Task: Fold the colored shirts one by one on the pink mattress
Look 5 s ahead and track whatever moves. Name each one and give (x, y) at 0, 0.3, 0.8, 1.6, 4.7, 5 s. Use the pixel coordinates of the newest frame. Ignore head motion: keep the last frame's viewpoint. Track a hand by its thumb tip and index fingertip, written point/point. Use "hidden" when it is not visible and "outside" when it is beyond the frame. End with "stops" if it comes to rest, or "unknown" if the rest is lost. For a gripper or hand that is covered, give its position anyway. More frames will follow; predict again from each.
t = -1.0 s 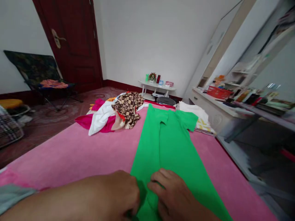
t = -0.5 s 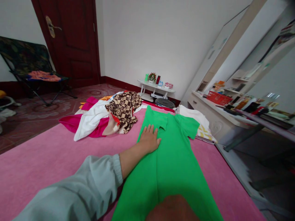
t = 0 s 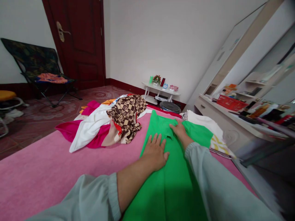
green buttoned T-shirt: (171, 158) (171, 161) (173, 165) (173, 166) (166, 157) (165, 159)
left hand: (170, 153)/(166, 140) (170, 153)/(166, 139) (157, 145)/(164, 138) (158, 148)/(165, 141) (159, 131)/(161, 130) (157, 129)/(159, 127)
right hand: (171, 125)/(173, 120) (175, 125)/(173, 120) (186, 132)/(186, 124) (196, 124)/(196, 123) (166, 118)/(165, 117) (173, 118)/(172, 114)

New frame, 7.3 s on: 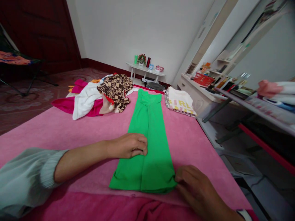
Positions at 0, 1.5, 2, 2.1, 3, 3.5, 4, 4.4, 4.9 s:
green buttoned T-shirt: (149, 129) (148, 128) (147, 128) (147, 125) (148, 112) (149, 110) (147, 120) (147, 124) (146, 124)
left hand: (145, 154)/(145, 158) (131, 144)/(140, 143) (131, 167)/(129, 173) (136, 139)/(136, 147) (139, 107)/(137, 101) (136, 123)/(137, 115) (128, 129)/(129, 129) (149, 116)/(149, 110) (148, 104)/(147, 100)
right hand: (178, 184)/(178, 188) (166, 170)/(154, 161) unknown

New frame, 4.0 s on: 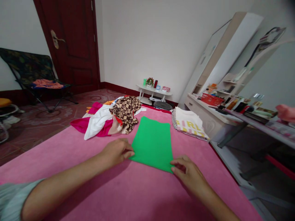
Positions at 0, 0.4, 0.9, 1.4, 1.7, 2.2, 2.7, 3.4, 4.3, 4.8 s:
green buttoned T-shirt: (153, 142) (153, 146) (153, 146) (153, 143) (154, 142) (153, 137) (154, 144) (155, 141) (149, 141) (152, 136)
left hand: (133, 152)/(135, 152) (155, 137)/(156, 131) (154, 124)/(153, 120) (151, 128)/(147, 121) (149, 136)/(144, 127) (151, 146)/(151, 138) (155, 126)/(153, 121) (147, 142)/(142, 132) (140, 146)/(140, 137) (143, 142)/(148, 141)
right hand: (173, 165)/(169, 161) (154, 140)/(155, 131) (160, 125)/(165, 122) (163, 129)/(170, 126) (165, 138)/(170, 132) (158, 149)/(158, 138) (161, 127)/(165, 123) (165, 134)/(167, 131) (142, 116)/(147, 115) unknown

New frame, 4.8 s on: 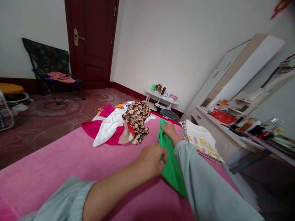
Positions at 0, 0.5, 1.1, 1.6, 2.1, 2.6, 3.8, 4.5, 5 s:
green buttoned T-shirt: (170, 157) (169, 143) (171, 161) (170, 160) (168, 159) (168, 159) (166, 155) (166, 155) (167, 160)
left hand: (160, 162)/(165, 162) (196, 186)/(210, 175) (162, 161)/(163, 160) (154, 137)/(155, 135) (160, 123)/(157, 121) (158, 129)/(158, 126) (186, 186)/(192, 177) (187, 176)/(190, 166) (152, 151)/(150, 140)

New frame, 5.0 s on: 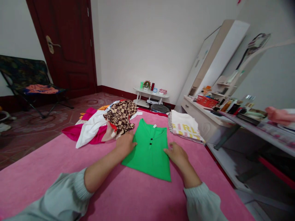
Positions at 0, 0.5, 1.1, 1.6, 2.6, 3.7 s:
green buttoned T-shirt: (151, 149) (151, 148) (157, 143) (156, 150) (181, 122) (181, 122)
left hand: (136, 143)/(133, 134) (138, 148)/(133, 145) (169, 168)/(167, 169) (147, 135)/(146, 130) stops
right hand: (166, 149)/(169, 146) (165, 153)/(167, 152) (157, 144)/(161, 141) (160, 142)/(158, 136) (183, 124)/(182, 121) (177, 125)/(178, 122)

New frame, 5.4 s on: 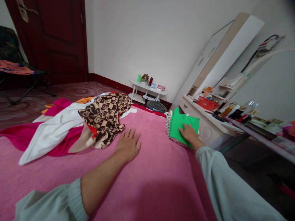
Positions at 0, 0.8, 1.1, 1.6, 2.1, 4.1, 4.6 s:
green buttoned T-shirt: (183, 127) (185, 131) (186, 131) (191, 137) stops
brown checkered shirt with red panels: (104, 117) (104, 117) (104, 117) (104, 117) (104, 117) (145, 178) (149, 167)
left hand: (141, 142)/(140, 133) (140, 142)/(140, 133) (140, 142)/(140, 133) (141, 146)/(139, 136) (140, 158)/(138, 144) (125, 144)/(128, 134) (120, 146)/(121, 137)
right hand: (178, 128)/(183, 125) (177, 131)/(183, 126) (177, 133)/(182, 129) (159, 149)/(167, 145) (154, 155)/(157, 148) (185, 154)/(185, 153) (195, 157)/(208, 154)

